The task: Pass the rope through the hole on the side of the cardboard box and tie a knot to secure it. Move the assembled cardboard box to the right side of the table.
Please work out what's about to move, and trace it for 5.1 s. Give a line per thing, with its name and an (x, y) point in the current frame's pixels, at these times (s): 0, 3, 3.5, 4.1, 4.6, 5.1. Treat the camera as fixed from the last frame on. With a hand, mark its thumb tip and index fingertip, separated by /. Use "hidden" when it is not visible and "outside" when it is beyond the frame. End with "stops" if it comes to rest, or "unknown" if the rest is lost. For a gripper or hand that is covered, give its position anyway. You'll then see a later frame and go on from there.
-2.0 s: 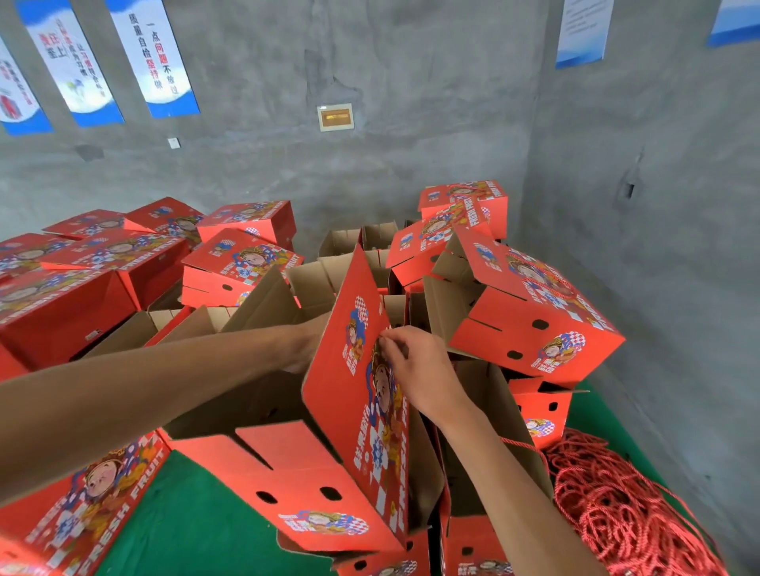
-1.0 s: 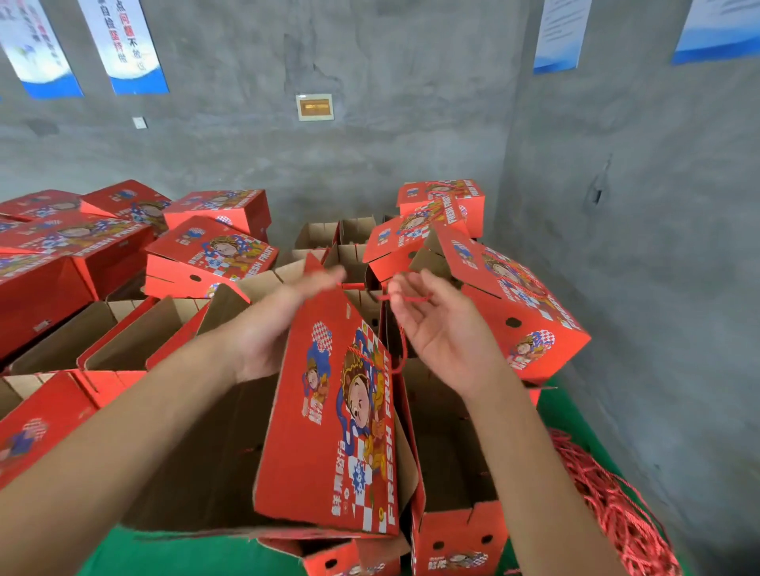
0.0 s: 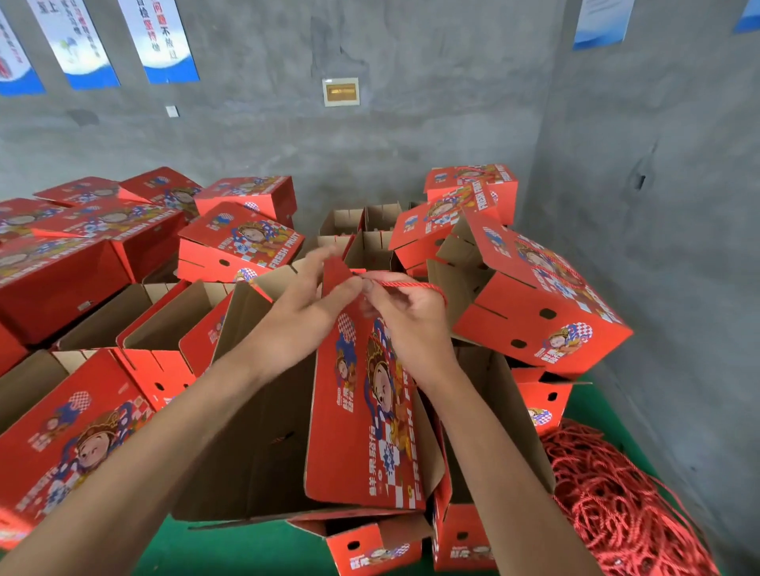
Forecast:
red cardboard fruit box: (315, 410) (189, 443) (204, 472) (266, 458) (284, 444) (276, 433)
red cardboard fruit box: (378, 540) (378, 540) (378, 540) (378, 540) (372, 450) (357, 444)
red cardboard fruit box: (487, 457) (487, 457) (487, 457) (487, 457) (469, 452) (455, 448)
left hand: (357, 282)/(357, 255) (139, 436)/(145, 405) (166, 459)/(201, 429) (244, 449)/(240, 415) (248, 432)/(252, 402) (252, 416)/(245, 411)
right hand: (372, 283)/(360, 280) (189, 500)/(255, 414) (232, 503)/(284, 488) (464, 419)/(491, 406) unknown

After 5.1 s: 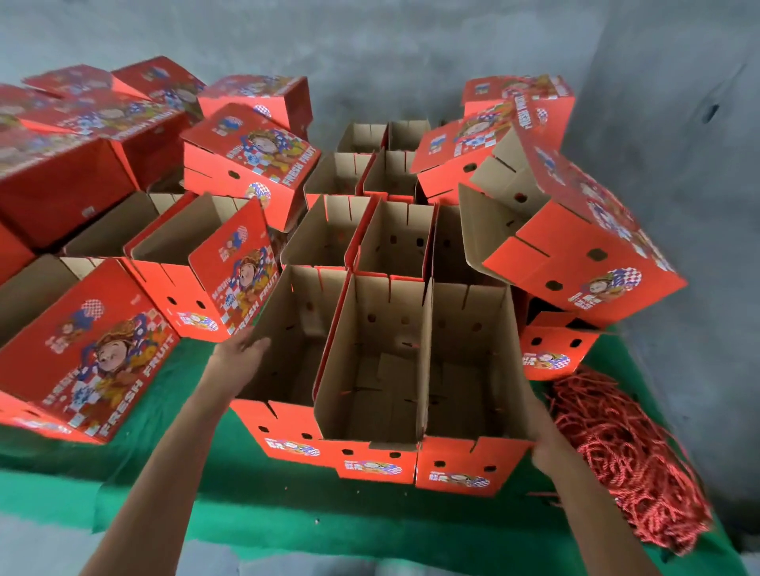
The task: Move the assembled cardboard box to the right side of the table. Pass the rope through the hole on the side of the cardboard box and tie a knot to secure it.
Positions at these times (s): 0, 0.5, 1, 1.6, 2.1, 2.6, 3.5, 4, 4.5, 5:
red cardboard fruit box: (291, 356) (219, 297) stops
red cardboard fruit box: (374, 374) (254, 355) stops
red cardboard fruit box: (473, 386) (360, 365) stops
red cardboard fruit box: (77, 347) (77, 347) (116, 362) (183, 384) (216, 237) (381, 280) (554, 422) (521, 413) (432, 401) (446, 395)
left hand: (266, 338)/(259, 332) (119, 295)/(103, 284) (70, 326)/(72, 320) (139, 328)/(164, 328) (14, 148)/outside outside/(300, 43) outside (652, 352)/(630, 379) (553, 355)/(532, 374) (544, 359)/(531, 374)
right hand: (508, 378)/(493, 390) (215, 269)/(226, 262) (147, 302)/(160, 297) (159, 321)/(138, 339) (187, 216)/(225, 239) (464, 254)/(460, 271) (650, 447)/(620, 430) unknown

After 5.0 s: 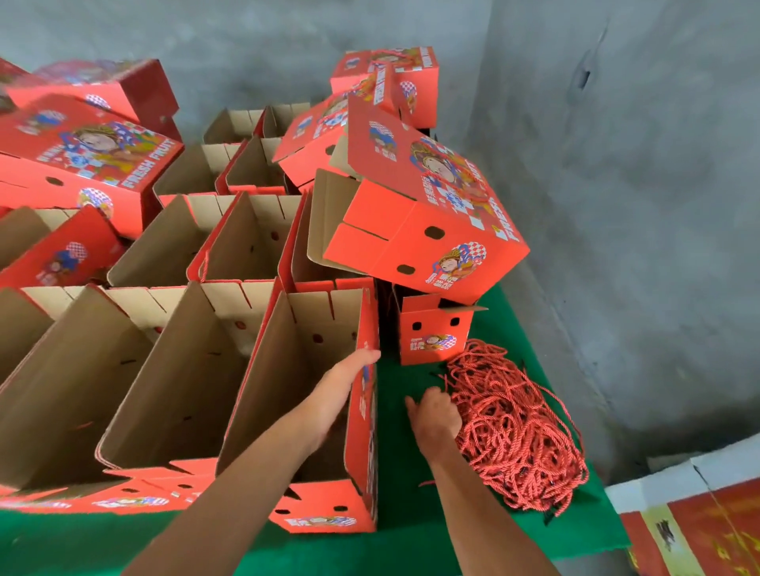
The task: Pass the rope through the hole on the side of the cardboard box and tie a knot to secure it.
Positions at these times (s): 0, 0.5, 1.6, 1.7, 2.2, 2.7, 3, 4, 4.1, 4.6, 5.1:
red cardboard fruit box: (309, 404) (312, 399) (326, 397) (321, 399) (314, 403) (310, 411) (310, 411) (314, 408) stops
red rope piece: hidden (431, 482) (388, 365) (438, 415) (395, 371) (408, 353) (393, 331) (382, 395) (382, 411) (389, 398) (394, 393)
left hand: (386, 353)/(388, 368) (361, 370)/(373, 370) (357, 340)/(384, 366) (366, 340)/(383, 368) (359, 363)/(359, 381) (408, 332)/(425, 355) (374, 345)/(396, 357) (362, 401)/(376, 403) (355, 405)/(368, 407) (353, 412)/(356, 408) (370, 417)/(373, 436)
right hand: (409, 397)/(432, 399) (396, 383)/(398, 381) (381, 358)/(373, 363) (377, 359)/(368, 364) (394, 372)/(410, 396) (418, 280)/(415, 272) (426, 285)/(415, 284) (389, 436)/(375, 433) (383, 451)/(370, 440) (384, 429)/(376, 437) (385, 433)/(369, 438)

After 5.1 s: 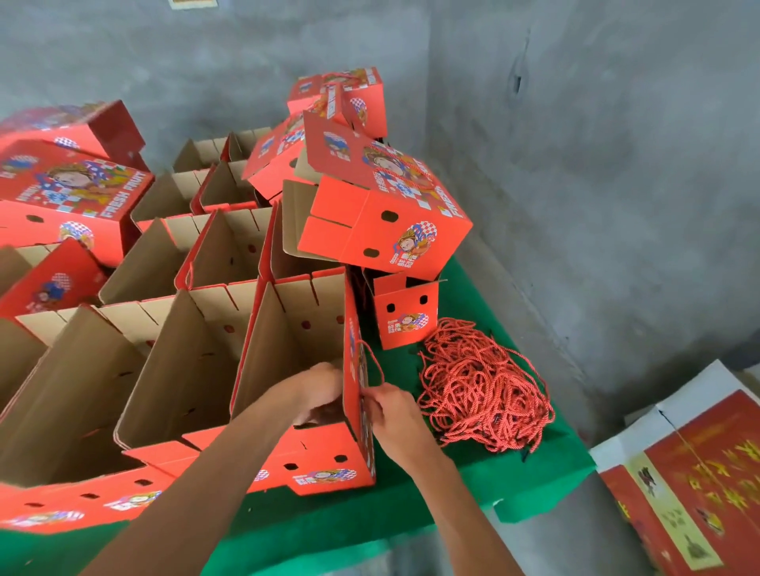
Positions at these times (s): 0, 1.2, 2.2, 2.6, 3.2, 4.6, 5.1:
red cardboard fruit box: (306, 378) (321, 382) (369, 420) (348, 409) (345, 409) (331, 399) (340, 399)
red rope piece: hidden hidden (470, 368) (426, 396) (428, 378) (441, 331) (424, 396)
left hand: (356, 382)/(360, 398) (263, 372)/(284, 355) (430, 313)/(432, 299) (415, 347)/(409, 369) (389, 326)/(414, 377) (443, 343)/(448, 370) (405, 390)/(406, 388)
right hand: (370, 396)/(358, 404) (378, 334)/(373, 341) (471, 370)/(469, 384) (420, 393)/(421, 401) (419, 373)/(421, 379) (471, 287)/(449, 306) (425, 413)/(423, 412)

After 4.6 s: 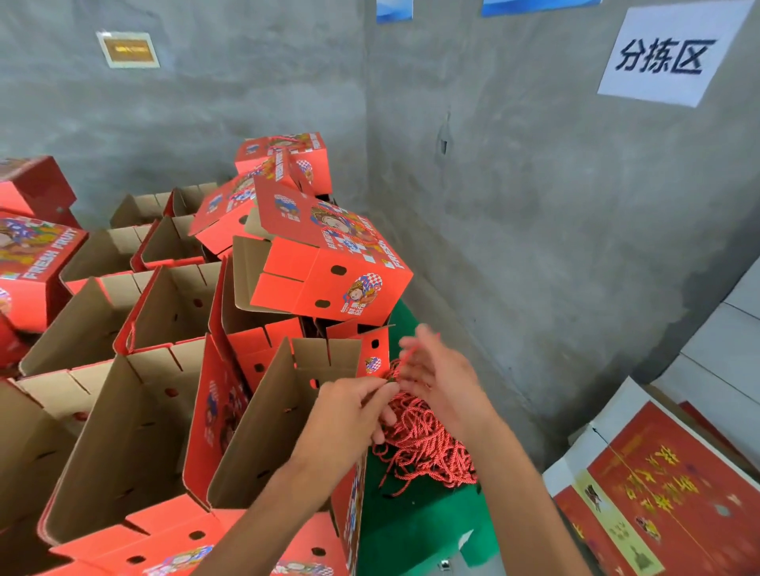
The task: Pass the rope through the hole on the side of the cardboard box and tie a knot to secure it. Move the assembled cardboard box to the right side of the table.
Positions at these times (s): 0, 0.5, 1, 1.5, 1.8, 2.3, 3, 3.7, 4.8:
red cardboard fruit box: (291, 451) (299, 452) (297, 451) (298, 450) (291, 449) (284, 456) (258, 424) (257, 419) (250, 405)
red rope piece: (392, 374) (380, 438) (370, 453) (371, 445) (361, 432) (340, 413) (314, 388) (314, 388) hidden
red rope piece: hidden hidden hidden hidden hidden hidden hidden (376, 399) (114, 284)
left hand: (394, 385)/(400, 410) (363, 434)/(364, 433) (336, 428)/(337, 443) (341, 430)/(344, 473) (348, 469)/(339, 473) (326, 405)/(342, 434) (314, 403)/(320, 415) (315, 403)/(324, 412) (116, 343)/(156, 344)
right hand: (415, 332)/(397, 350) (383, 456)/(381, 455) (358, 472)/(354, 485) (352, 474)/(352, 499) (348, 462)/(332, 493) (340, 435)/(324, 422) (389, 451)/(384, 424) (368, 403)/(387, 420) (163, 109)/(129, 114)

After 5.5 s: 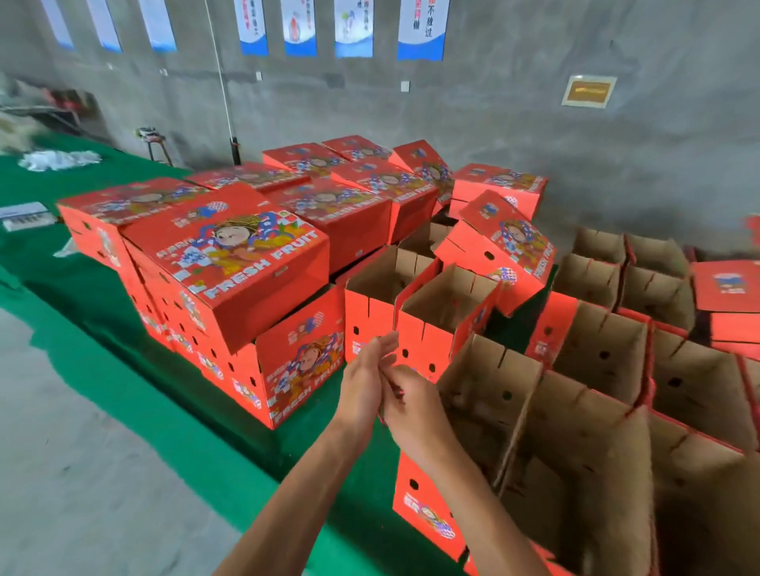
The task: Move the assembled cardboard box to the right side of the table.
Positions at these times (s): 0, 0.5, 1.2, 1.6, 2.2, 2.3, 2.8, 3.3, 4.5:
red cardboard fruit box: (445, 318) (445, 318) (429, 332) (391, 369) (388, 381) (381, 373) (430, 247) outside outside
red rope piece: (387, 382) (432, 315) (530, 342) (530, 322) (543, 380) (542, 389) (570, 290) outside hidden
left hand: (378, 343)/(403, 335) (385, 326)/(394, 333) (437, 355)/(436, 348) (409, 405)/(398, 401) (427, 370)/(434, 370) (433, 350)/(435, 355) (493, 212)/(518, 208) outside outside
right hand: (380, 382)/(368, 384) (436, 316)/(427, 321) (603, 333)/(586, 328) (595, 331)/(601, 315) (602, 325)/(599, 317) (598, 328)/(581, 330) (572, 290)/(560, 287) outside outside

